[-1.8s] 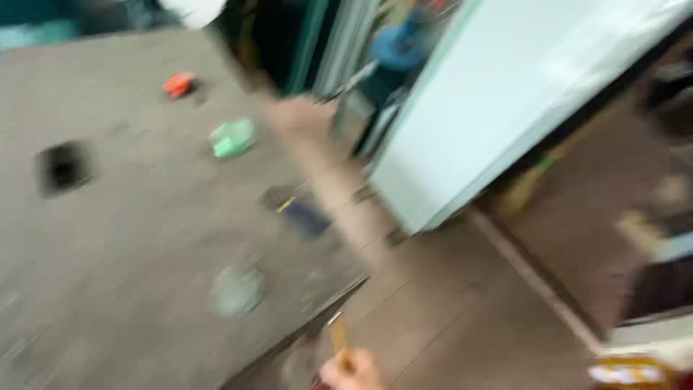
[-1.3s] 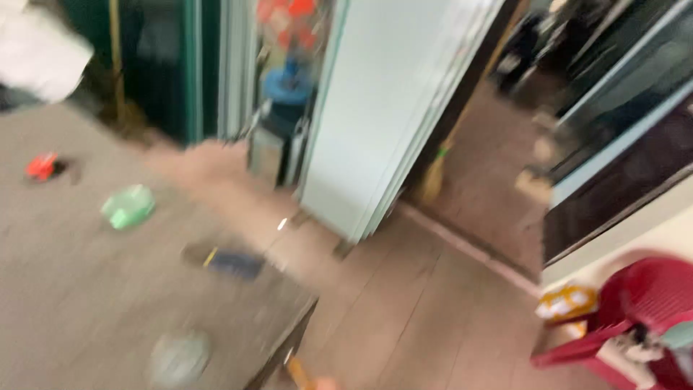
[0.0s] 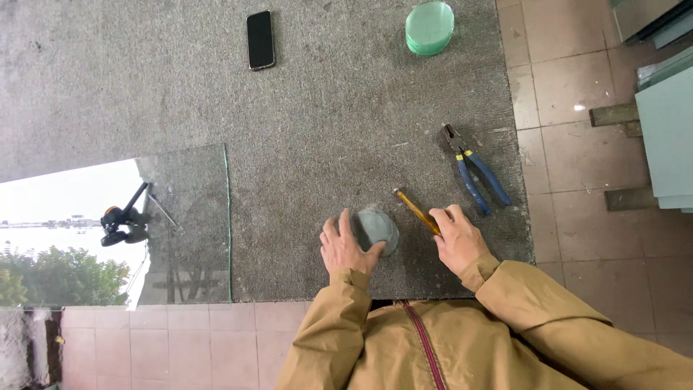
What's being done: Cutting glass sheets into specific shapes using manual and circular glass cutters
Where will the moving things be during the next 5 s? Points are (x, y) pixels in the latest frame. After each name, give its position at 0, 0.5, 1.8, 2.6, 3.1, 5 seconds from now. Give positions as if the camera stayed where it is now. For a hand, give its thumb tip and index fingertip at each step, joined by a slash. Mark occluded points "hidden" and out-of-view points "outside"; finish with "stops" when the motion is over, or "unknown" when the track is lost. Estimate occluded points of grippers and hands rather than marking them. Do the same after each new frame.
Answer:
small stack of round glass discs: (375, 231) (382, 236) (349, 242) (339, 247) (366, 231) hidden
left hand: (381, 245)/(347, 211) (391, 258)/(373, 215) (364, 250)/(333, 228) (328, 240)/(337, 230) (354, 223)/(359, 211) unknown
right hand: (438, 238)/(431, 214) (433, 230)/(432, 212) (364, 232)/(373, 230) (332, 276)/(320, 227) (358, 265)/(342, 199) unknown

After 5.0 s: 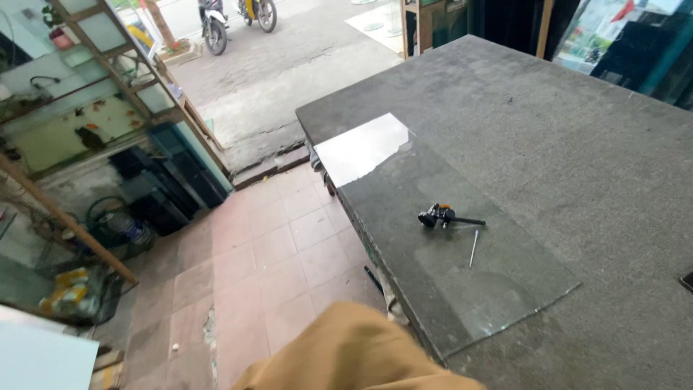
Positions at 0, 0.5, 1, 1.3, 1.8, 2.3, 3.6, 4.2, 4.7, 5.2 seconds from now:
black circular glass cutter with amber knob: (441, 216) (441, 216) (441, 216) (441, 216) (424, 206) (423, 196) (528, 271) (544, 267) (547, 262) (547, 258)
thin metal swab with purple tip: (474, 248) (474, 248) (474, 248) (474, 248) (455, 238) (433, 225) stops

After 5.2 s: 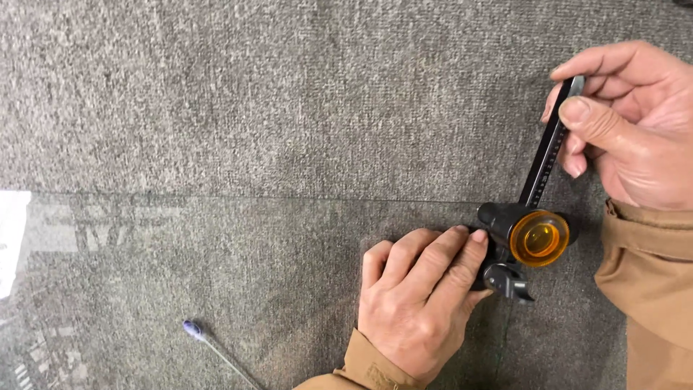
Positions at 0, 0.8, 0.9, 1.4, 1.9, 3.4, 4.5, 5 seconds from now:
black circular glass cutter with amber knob: (522, 238) (531, 285) (530, 290) (542, 275) (534, 275) stops
thin metal swab with purple tip: (225, 356) (225, 356) (225, 356) (225, 356) (225, 356) (225, 356) outside (508, 354)
left hand: (491, 277)/(481, 234) (491, 289)/(492, 238) (487, 285)/(489, 239) (505, 278)/(489, 227) (518, 287)/(496, 230) (187, 362)/(168, 370) outside (476, 344)/(533, 345)
right hand: (559, 102)/(561, 74) (648, 275)/(637, 275) (643, 284)/(629, 286) (622, 296)/(652, 276) (524, 291)/(536, 271) outside outside outside

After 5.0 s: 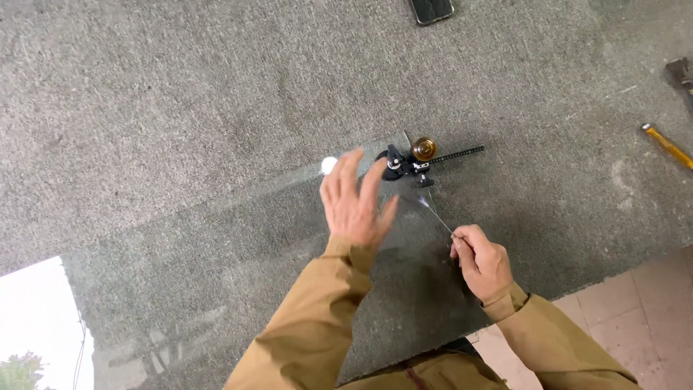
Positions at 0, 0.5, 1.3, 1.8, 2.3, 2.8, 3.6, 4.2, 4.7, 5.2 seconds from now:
black circular glass cutter with amber knob: (414, 161) (415, 164) (417, 162) (412, 165) (439, 160) (430, 161) (383, 184) stops
thin metal swab with purple tip: (439, 217) (454, 215) (468, 191) (529, 170) (531, 180) (512, 191) (430, 165) (413, 153) (387, 149) (440, 139)
left hand: (390, 193)/(384, 162) (400, 180)/(398, 164) (384, 197)/(370, 169) (486, 165)/(452, 153) (477, 187)/(458, 179) (466, 191)/(456, 199) (379, 245)/(369, 238) (384, 248)/(372, 239) (376, 251)/(368, 238) (386, 245)/(374, 229)
right hand: (459, 241)/(454, 241) (470, 239)/(465, 237) (494, 212)/(488, 212) (542, 198)/(537, 198) (556, 190)/(552, 188) (545, 197)/(541, 194) (465, 170)/(455, 169) (444, 159)/(441, 163) (410, 121)/(402, 126) (479, 145)/(473, 152)

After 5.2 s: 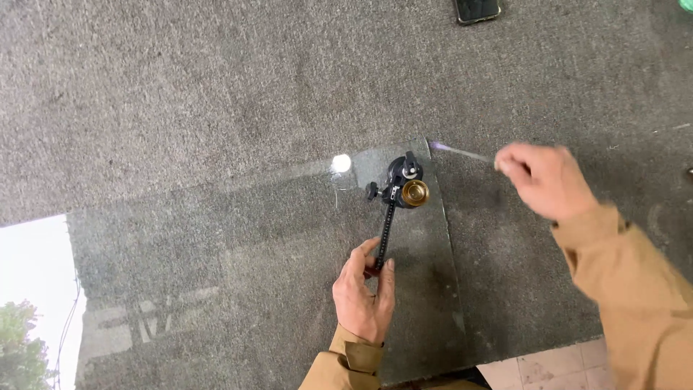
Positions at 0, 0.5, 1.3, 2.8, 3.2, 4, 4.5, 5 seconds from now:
black circular glass cutter with amber knob: (400, 190) (411, 190) (397, 193) (375, 184) (391, 172) (451, 153) (425, 194) (391, 177)
thin metal swab with purple tip: (465, 153) (426, 213) (321, 229) (272, 236) stops
left hand: (390, 261)/(379, 241) (402, 260)/(386, 237) (364, 283)/(351, 261) (204, 239)/(163, 239) (208, 238)/(164, 240) (202, 236)/(162, 236) stops
right hand: (507, 165)/(499, 172) (459, 223)/(453, 234) (342, 264)/(346, 265) (356, 200)/(363, 180) (353, 170)/(369, 161) (474, 138)/(470, 128) (423, 221)/(436, 242) (374, 178)/(355, 218)

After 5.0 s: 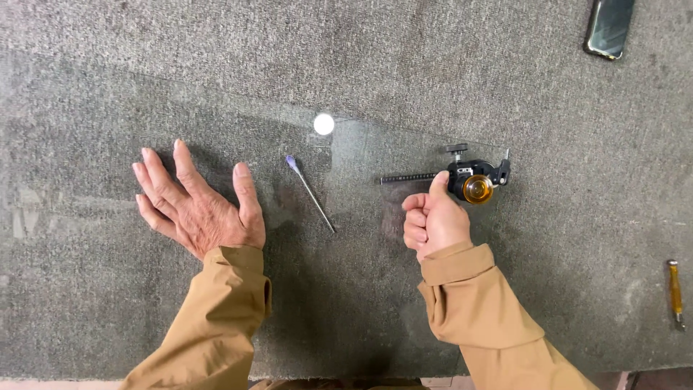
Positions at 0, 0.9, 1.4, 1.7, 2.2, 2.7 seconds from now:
black circular glass cutter with amber knob: (468, 179) (478, 156) (477, 156) (477, 156) (478, 162) (469, 157)
left hand: (242, 166)/(179, 144) (249, 164)/(180, 141) (249, 167)/(176, 142) (252, 171)/(180, 144) (465, 150)/(436, 145) (449, 115)/(457, 131)
right hand: (445, 171)/(409, 206) (463, 131)/(418, 147) (462, 126)/(406, 153) (552, 137)/(548, 131) (516, 121)/(502, 123) (497, 178)/(496, 155)

